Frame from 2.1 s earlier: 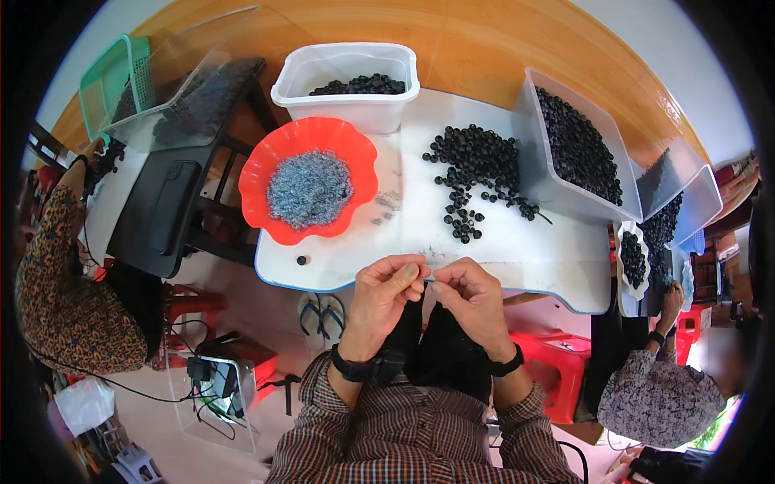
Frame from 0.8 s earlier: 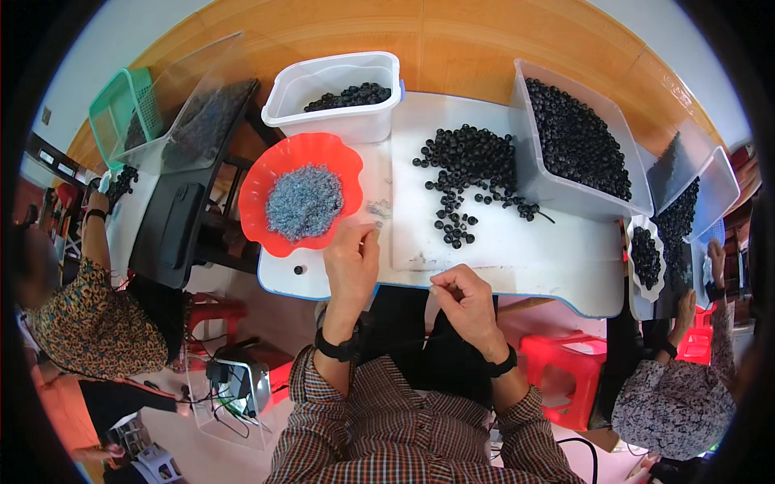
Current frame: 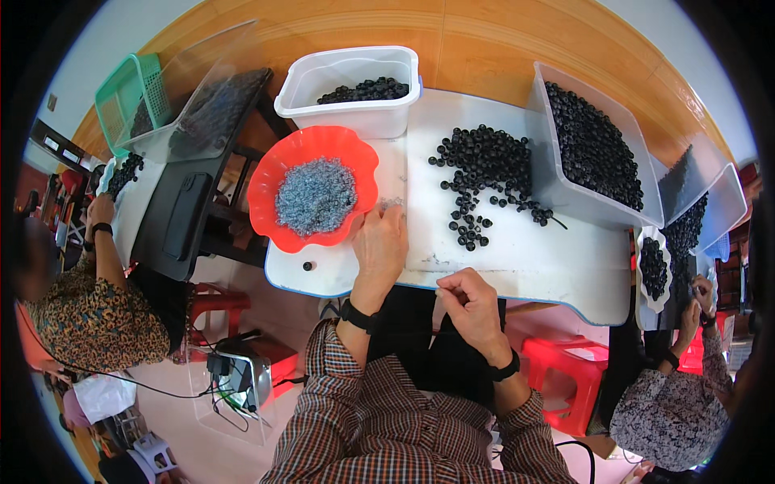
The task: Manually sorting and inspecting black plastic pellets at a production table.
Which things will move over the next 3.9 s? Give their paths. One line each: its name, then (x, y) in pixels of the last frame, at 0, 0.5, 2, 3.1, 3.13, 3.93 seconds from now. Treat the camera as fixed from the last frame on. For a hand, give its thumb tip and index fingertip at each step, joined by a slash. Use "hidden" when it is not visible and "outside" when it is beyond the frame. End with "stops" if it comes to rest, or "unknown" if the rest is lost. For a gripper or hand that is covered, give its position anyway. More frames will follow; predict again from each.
left hand: (399, 220)/(398, 210) (392, 223)/(387, 207) (411, 242)/(408, 237) (469, 254)/(470, 244) (470, 254)/(470, 244) (477, 258)/(478, 247)

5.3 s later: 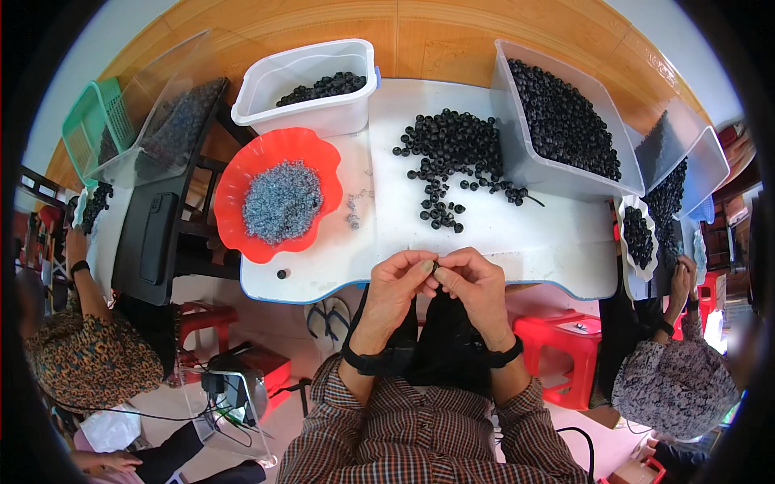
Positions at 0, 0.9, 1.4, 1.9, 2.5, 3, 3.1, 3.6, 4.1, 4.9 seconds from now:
small black plastic insert: hidden hidden hidden hidden (448, 212) (452, 223) (463, 226) (457, 250) (457, 264) (451, 265)
right hand: (443, 269)/(443, 261) (463, 230)/(463, 224) (456, 232)/(459, 224) (457, 216)/(456, 212) (453, 213)/(452, 202) (462, 225)/(460, 214) (465, 231)/(463, 222) (462, 253)/(456, 241) (458, 269)/(459, 259) (451, 274)/(452, 259)

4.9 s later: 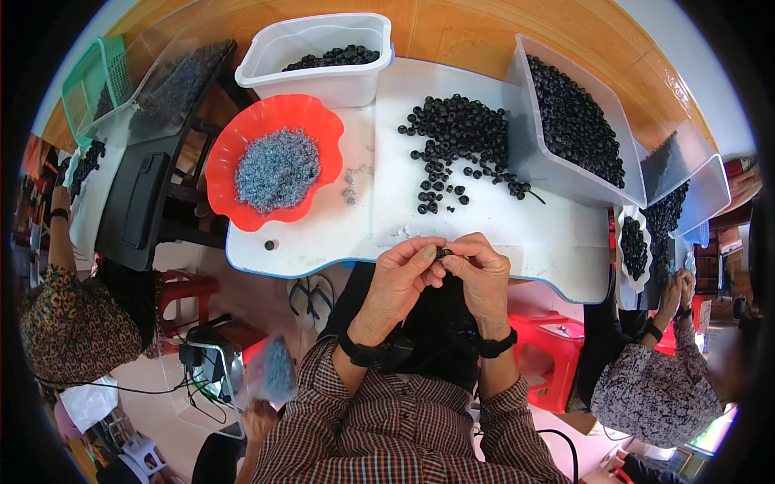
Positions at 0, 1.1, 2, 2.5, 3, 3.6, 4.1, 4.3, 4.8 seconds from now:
black round plastic cap: (440, 253) hidden (408, 244) (357, 94) hidden hidden hidden hidden hidden
black round plastic cap: hidden hidden hidden hidden hidden hidden (433, 207) (431, 210) (425, 233)
left hand: (427, 248)/(442, 241) (430, 257)/(432, 240) (394, 239)/(408, 229) (342, 81)/(359, 85) (345, 88)/(355, 91) (419, 212)/(419, 205) (421, 219)/(425, 204) (419, 218)/(422, 206) (417, 237)/(425, 221)
right hand: (446, 261)/(449, 246) (437, 262)/(437, 254) (436, 263)/(441, 243) (432, 262)/(439, 245) (436, 257)/(442, 241) (457, 234)/(460, 226) (437, 218)/(442, 204) (435, 219)/(441, 209) (430, 242)/(431, 239)

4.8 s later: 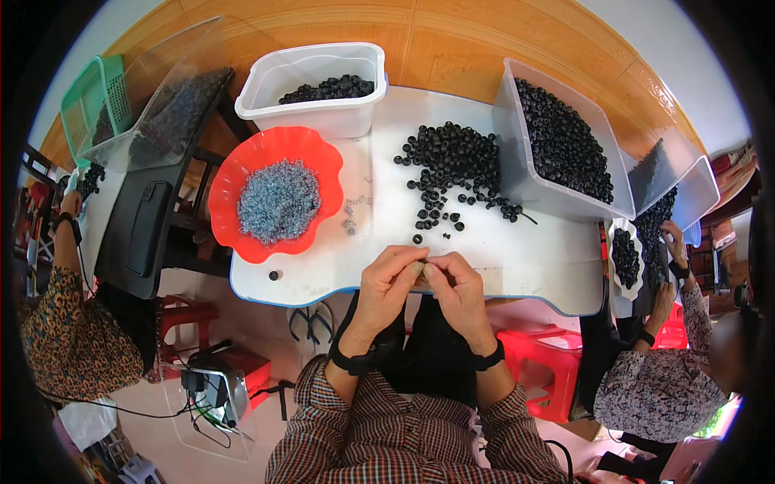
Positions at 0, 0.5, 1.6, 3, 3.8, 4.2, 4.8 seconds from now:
black round plastic cap: (424, 260) (420, 273) (411, 275) (413, 275) hidden hidden (414, 281)
left hand: (416, 264)/(424, 249) (414, 274)/(421, 265) (402, 267)/(412, 266) (406, 270)/(413, 270) (418, 272)/(419, 264) (412, 271)/(413, 267) (410, 273)/(411, 272)
right hand: (428, 268)/(429, 265) (424, 281)/(429, 276) (417, 283)/(428, 275) (417, 282)/(426, 275) (432, 276)/(426, 267) (420, 284)/(425, 274) (416, 286)/(426, 280)

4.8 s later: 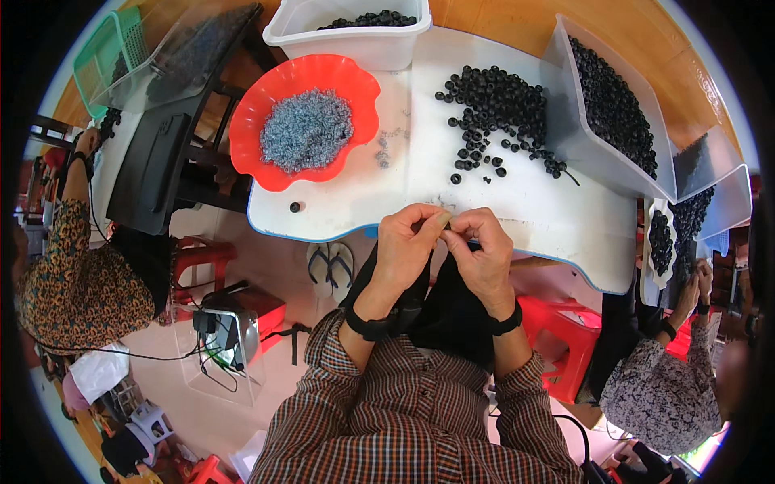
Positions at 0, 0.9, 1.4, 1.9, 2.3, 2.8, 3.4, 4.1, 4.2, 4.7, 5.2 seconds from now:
black round plastic cap: (447, 225) (449, 239) (450, 246) (436, 243) (406, 235) (396, 232) (397, 230) (393, 227) (390, 224) (396, 223) (415, 239)
left hand: (444, 216)/(445, 216) (465, 233)/(471, 237) (445, 236)/(453, 241) (430, 233)/(441, 235) (397, 225)/(410, 223) (384, 223)/(398, 219) (386, 224)/(400, 218) (381, 221)/(398, 213) (377, 219)/(394, 212) (384, 217)/(400, 211) (408, 231)/(418, 227)
right hand: (448, 231)/(460, 226) (468, 250)/(477, 246) (473, 205)/(480, 204) (476, 188)/(477, 182) (421, 187)/(411, 167) (414, 175)/(399, 155) (414, 174)/(410, 165) (407, 173)/(405, 165) (409, 178)/(407, 172) (413, 228)/(411, 221) (427, 246)/(428, 239)

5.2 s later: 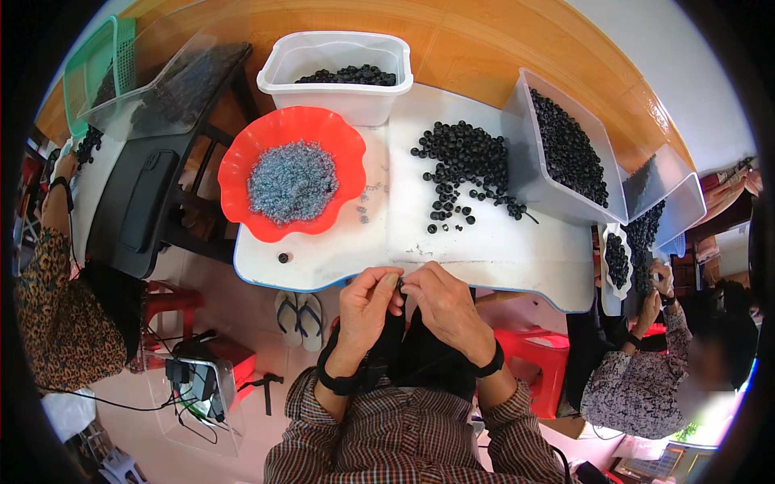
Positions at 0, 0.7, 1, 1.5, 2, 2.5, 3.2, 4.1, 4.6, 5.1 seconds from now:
black round plastic cap: (400, 283) (408, 281) (414, 286) (416, 285) (421, 281) (437, 276) stops
small black plastic insert: (458, 227) (458, 227) (458, 227) (458, 227) (456, 239) (445, 263) (438, 271) (439, 271) (439, 271) hidden
left hand: (393, 277)/(401, 272) (400, 275)/(412, 272) (407, 280)/(417, 276) (408, 277)/(421, 275) (414, 275)/(426, 270) (431, 270)/(440, 258) (417, 264)/(432, 260) (423, 269)/(433, 262) stops
right hand: (411, 289)/(412, 282) (421, 287)/(424, 282) (422, 289)/(428, 285) (462, 241)/(464, 233) (457, 246)/(461, 242) (448, 270)/(448, 264) (442, 277)/(445, 263) (443, 276)/(442, 262) (443, 276)/(444, 268) (444, 278)/(446, 269)

